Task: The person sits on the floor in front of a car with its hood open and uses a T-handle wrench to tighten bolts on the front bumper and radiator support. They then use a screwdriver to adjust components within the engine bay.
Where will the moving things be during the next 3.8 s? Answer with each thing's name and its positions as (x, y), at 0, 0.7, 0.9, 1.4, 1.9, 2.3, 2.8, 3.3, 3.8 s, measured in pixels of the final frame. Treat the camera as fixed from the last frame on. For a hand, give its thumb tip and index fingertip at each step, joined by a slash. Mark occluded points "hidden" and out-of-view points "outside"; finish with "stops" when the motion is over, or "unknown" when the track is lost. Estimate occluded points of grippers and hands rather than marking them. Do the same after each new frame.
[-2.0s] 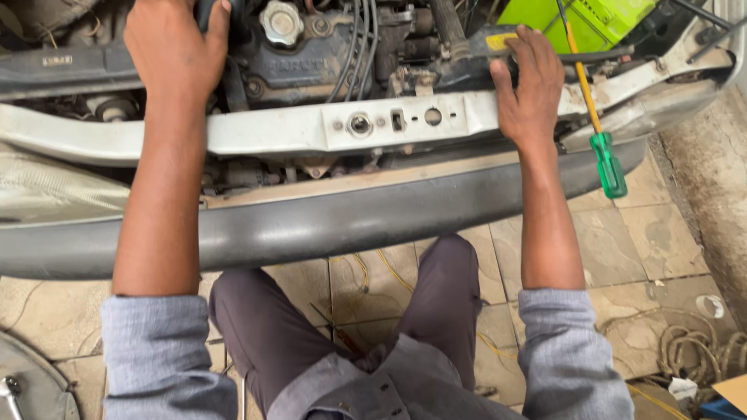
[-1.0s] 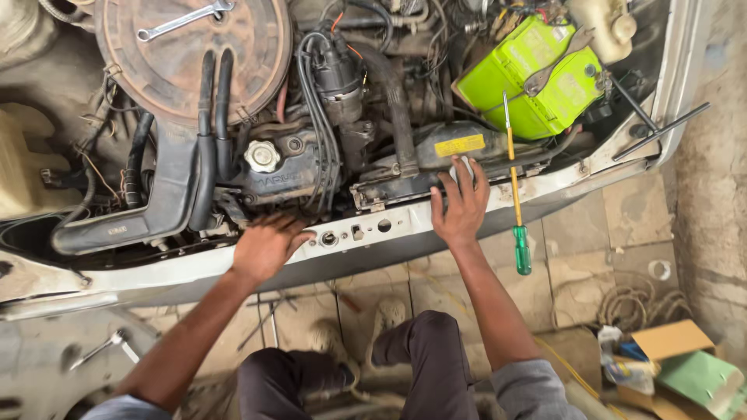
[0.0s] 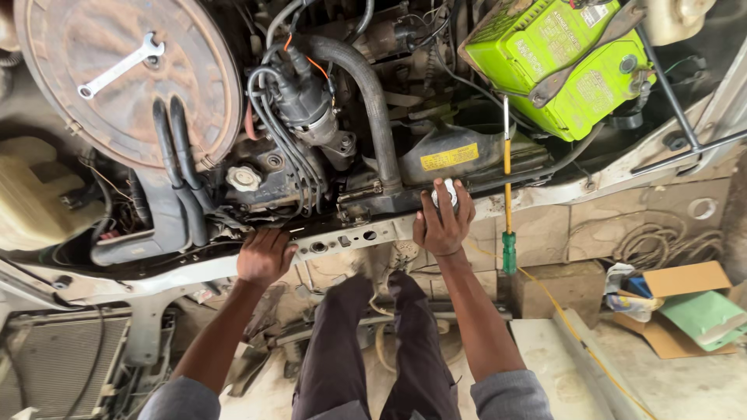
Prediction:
left hand: (297, 242)/(285, 238) (286, 229)/(269, 220) (332, 181)/(320, 178) (368, 19)/outside (369, 11)/outside (380, 6)/(357, 1) (381, 1)/outside outside (381, 8)/outside
right hand: (422, 210)/(425, 191) (415, 201)/(416, 185) (418, 192)/(417, 176) (413, 223)/(414, 208) (411, 223)/(413, 208) (411, 223)/(414, 209) (416, 219)/(416, 205) (439, 139)/(442, 131) outside

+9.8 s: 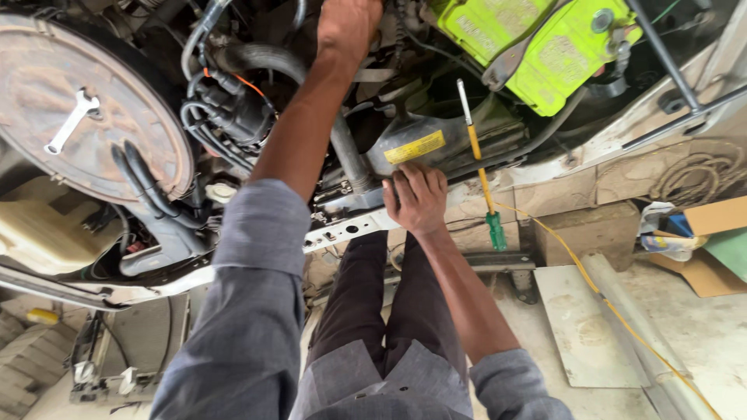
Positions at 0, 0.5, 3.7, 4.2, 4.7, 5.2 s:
left hand: (356, 23)/(358, 6) (358, 33)/(367, 9) outside (508, 65)/(505, 29) (506, 58)/(503, 23) (500, 65)/(497, 54)

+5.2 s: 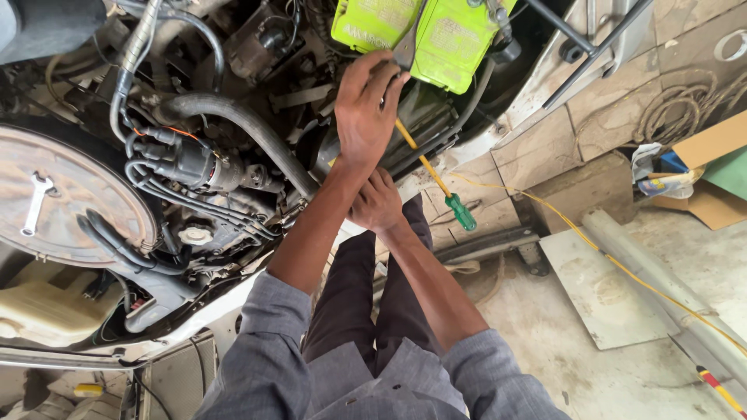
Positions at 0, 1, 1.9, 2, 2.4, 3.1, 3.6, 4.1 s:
screwdriver with green handle and yellow shaft: (428, 167) (428, 167) (417, 156) (419, 154) (436, 171) (459, 230) (520, 220) (553, 165)
left hand: (403, 75)/(395, 66) (394, 71)/(395, 63) (291, 299)/(290, 282) (299, 295)/(293, 277) (308, 280)/(304, 266) (313, 254)/(311, 241) (327, 237)/(323, 227) (486, 202)/(480, 186)
right hand: (341, 192)/(345, 180) (347, 178)/(351, 168) (430, 215)/(452, 196) (434, 214)/(452, 198) (439, 221)/(455, 233) (484, 280)/(488, 277) (554, 271)/(564, 258) (584, 197)/(589, 188)

